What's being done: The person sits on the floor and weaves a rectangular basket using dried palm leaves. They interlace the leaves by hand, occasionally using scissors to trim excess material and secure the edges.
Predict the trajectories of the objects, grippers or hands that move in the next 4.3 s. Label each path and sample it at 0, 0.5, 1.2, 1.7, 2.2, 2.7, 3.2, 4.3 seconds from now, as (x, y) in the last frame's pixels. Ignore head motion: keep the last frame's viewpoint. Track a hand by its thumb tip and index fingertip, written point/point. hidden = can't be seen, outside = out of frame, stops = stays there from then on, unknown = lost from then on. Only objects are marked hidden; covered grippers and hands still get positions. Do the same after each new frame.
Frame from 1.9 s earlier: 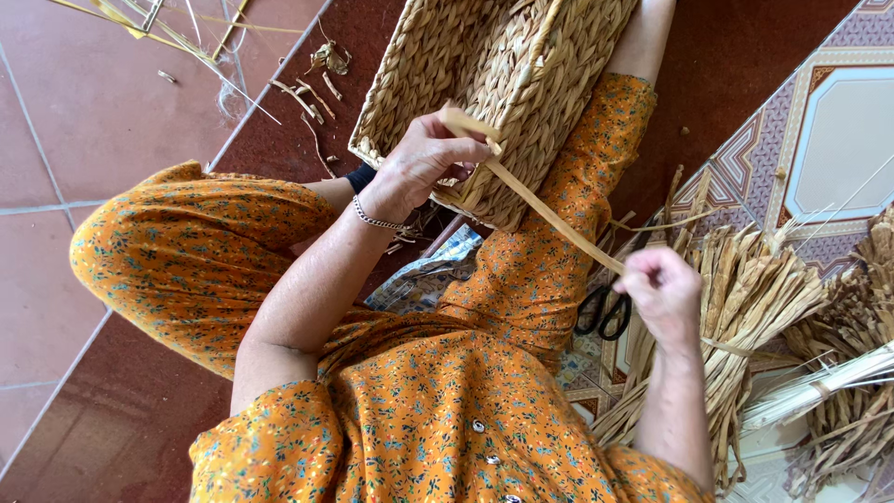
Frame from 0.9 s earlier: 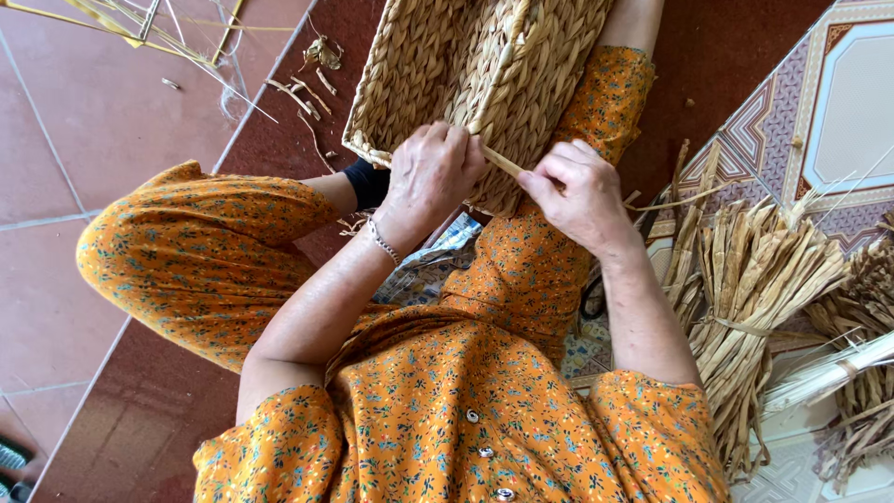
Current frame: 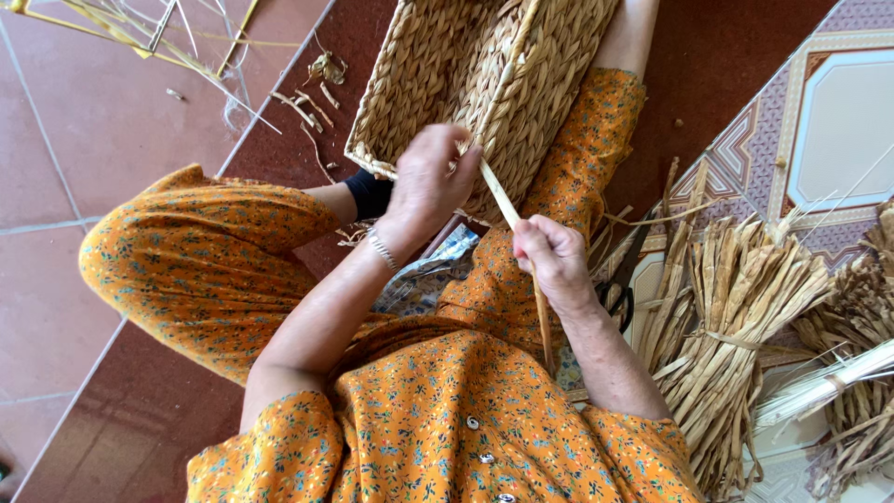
dried palm leaf strip: (520, 228) (477, 264) (397, 76) (378, 89) (425, 72) (431, 54) (452, 55) (510, 185)
left hand: (480, 148)/(464, 131) (470, 124)/(461, 119) (354, 33)/(299, 10) (301, 32)/(292, 25) (452, 132)/(443, 119) (465, 135)/(467, 126) (463, 136)/(461, 118) (478, 135)/(465, 143)
right hand: (522, 225)/(520, 255) (488, 125)/(482, 100) (485, 146)/(475, 110) (490, 151)/(503, 88) (486, 143)/(506, 133) (485, 149)/(488, 142) (511, 170)/(512, 178) (504, 192)/(515, 196)

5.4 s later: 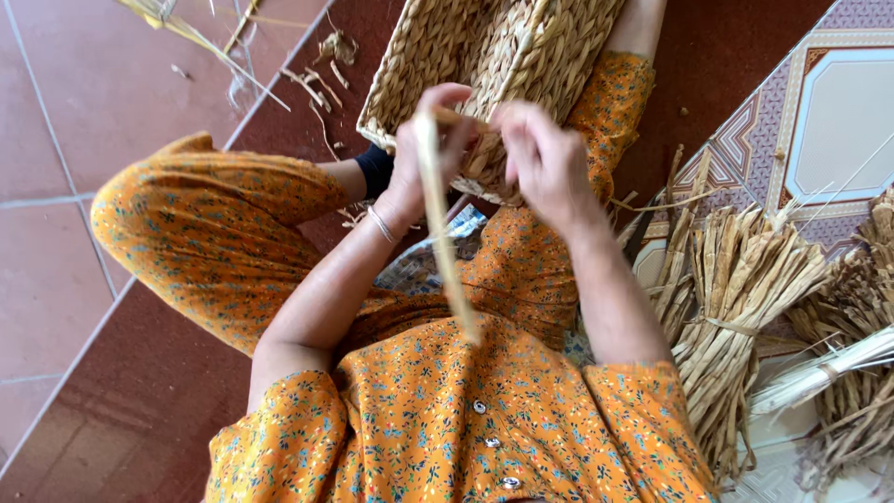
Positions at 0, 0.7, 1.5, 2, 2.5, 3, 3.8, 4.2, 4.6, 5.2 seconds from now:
dried palm leaf strip: (436, 210) (389, 96) (421, 108) (426, 109) (517, 191) (526, 203) (516, 218) (549, 212) (399, 87) (398, 81)
left hand: (475, 115)/(468, 87) (360, 57)/(329, 22) (460, 138)/(457, 122) (468, 141)/(468, 132) (473, 140)/(474, 137) (484, 149)/(490, 115) (489, 146)/(482, 144) (482, 155)/(477, 118) (460, 113)/(461, 110) (379, 50)/(351, 6)
right hand: (509, 131)/(501, 129) (492, 144)/(497, 85) (488, 144)/(507, 138) (481, 155)/(488, 145) (588, 237)/(590, 242) (570, 267)/(572, 238) (513, 223)/(524, 244) (558, 204)/(549, 235) (497, 136)/(494, 109) (487, 149)/(490, 106)

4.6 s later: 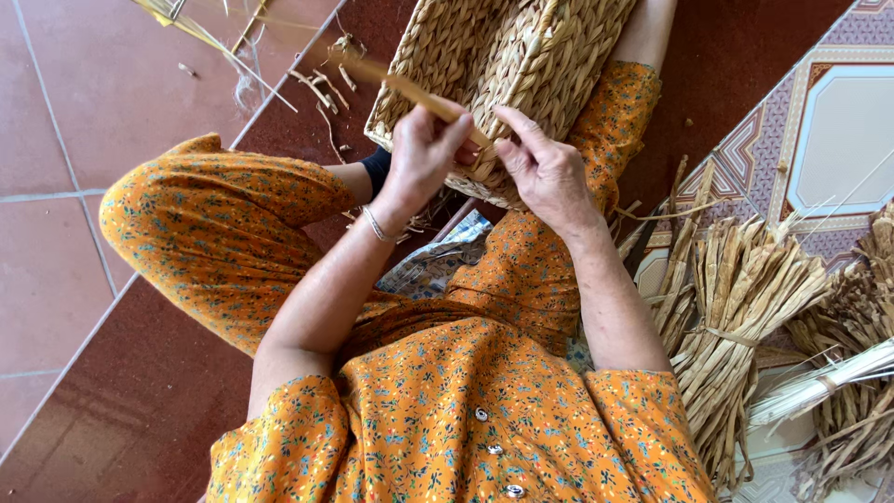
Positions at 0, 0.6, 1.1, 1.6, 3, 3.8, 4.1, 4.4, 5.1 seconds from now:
dried palm leaf strip: (405, 88) (405, 82) (439, 73) (447, 72) (534, 223) (514, 217) (521, 218) (423, 209) (397, 98)
left hand: (466, 115)/(467, 112) (386, 50)/(360, 5) (410, 84)/(433, 108) (473, 140)/(464, 124) (492, 165)/(491, 139) (487, 170)/(486, 156) (492, 173)/(483, 151) (490, 154)/(484, 151) (405, 94)/(380, 60)
right hand: (504, 140)/(501, 113) (493, 153)/(497, 109) (494, 152)/(514, 107) (490, 150)/(494, 147) (590, 273)/(589, 254) (513, 223)/(523, 246) (518, 222)/(521, 244) (482, 188)/(480, 193) (490, 138)/(488, 135)

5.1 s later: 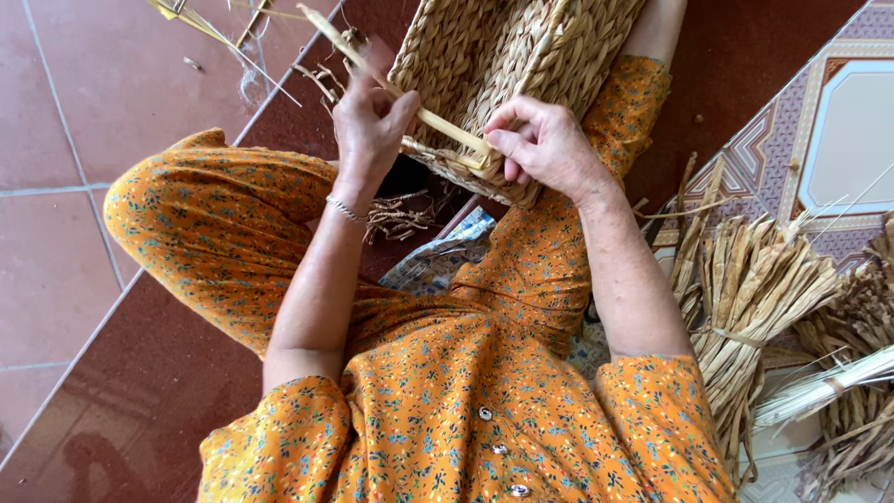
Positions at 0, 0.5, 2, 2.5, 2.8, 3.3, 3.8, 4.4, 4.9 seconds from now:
rectangular woven basket: (506, 70) (507, 70) (506, 68) (505, 66) (508, 63) (527, 55) (523, 65) (508, 62) (510, 54)
dried palm leaf strip: (398, 95) (395, 192) (449, 128) (511, 182) (549, 230) (512, 205) (507, 226) (399, 124) (414, 116)
left hand: (406, 92)/(382, 57) (441, 202)/(453, 190) (468, 146)/(463, 132) (470, 150)/(477, 144) (488, 165)/(489, 151) (496, 164)/(484, 166) (492, 172)/(487, 143) (406, 122)/(379, 96) (409, 124)/(404, 99)
right hand: (491, 135)/(489, 133) (499, 145)/(494, 144) (502, 162)/(507, 154) (561, 207)/(563, 211) (599, 289)/(604, 289) (508, 204)/(517, 205) (495, 219)/(509, 232) (494, 169)/(515, 156) (477, 167)/(530, 142)

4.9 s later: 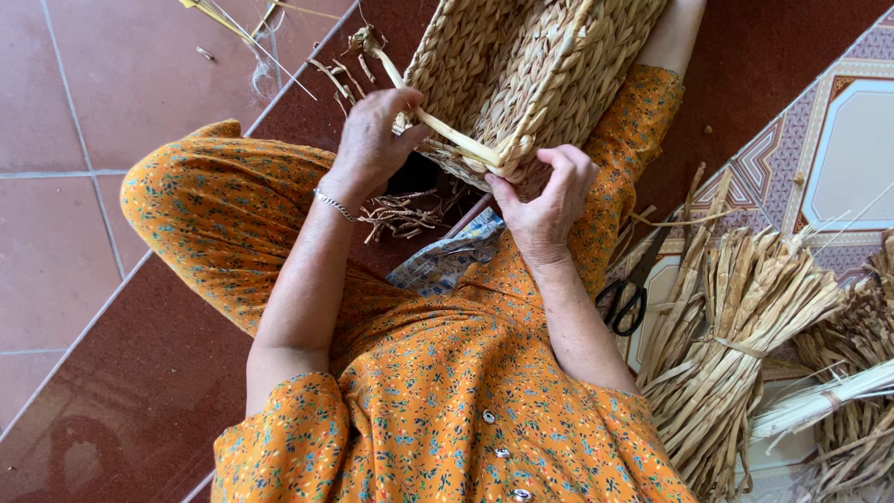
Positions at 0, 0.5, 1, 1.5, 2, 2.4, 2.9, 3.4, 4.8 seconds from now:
rectangular woven basket: (525, 63) (481, 94) (489, 108) (479, 101) (478, 99) (479, 95) (483, 89) (494, 96) (497, 102)
dried palm leaf strip: (426, 119) (501, 133) (514, 98) (538, 66) (555, 56) (560, 55) (580, 47) (602, 204) (564, 31)
left hand: (420, 127)/(417, 102) (464, 155)/(455, 152) (468, 79)/(457, 77) (559, 119)/(562, 108) (569, 128)/(571, 116) (573, 118)/(574, 104) (579, 119)/(583, 96) (574, 153)/(588, 119) (585, 118)/(596, 79)
right hand: (487, 173)/(541, 151) (569, 149)/(600, 99) (584, 152)/(602, 110) (582, 156)/(615, 123) (572, 153)/(594, 146) (576, 152)/(601, 144) (590, 142)/(600, 145) (649, 250)/(647, 258) (605, 127)/(622, 122)

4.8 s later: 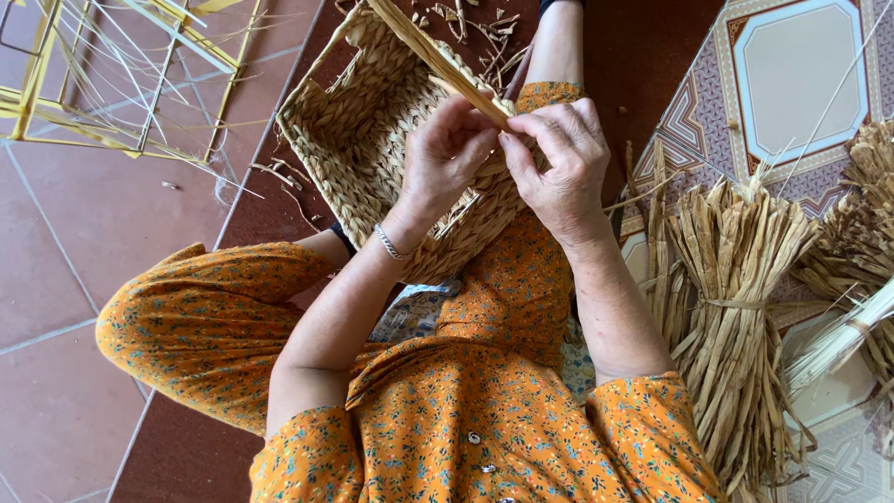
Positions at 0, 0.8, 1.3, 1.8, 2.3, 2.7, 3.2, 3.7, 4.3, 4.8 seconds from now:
dried palm leaf strip: (440, 64) (475, 45) (464, 52) (473, 86) (471, 86) (471, 84) (476, 91) (533, 184) (521, 219) (442, 104)
left hand: (492, 127)/(488, 91) (495, 118)/(490, 79) (488, 106)/(480, 68) (442, 40)/(454, 33) (434, 67)/(457, 79) (483, 114)/(484, 103) (491, 124)/(494, 111) (497, 154)/(493, 97) (491, 167)/(506, 128) (439, 95)/(380, 60)
right hand: (507, 129)/(515, 120) (512, 112)/(521, 108) (520, 105)/(522, 116) (522, 111)/(522, 107) (513, 136)/(525, 109) (510, 134)/(535, 126) (505, 140)/(517, 129) (570, 225)/(571, 229) (540, 298)/(542, 299) (503, 138)/(514, 108)

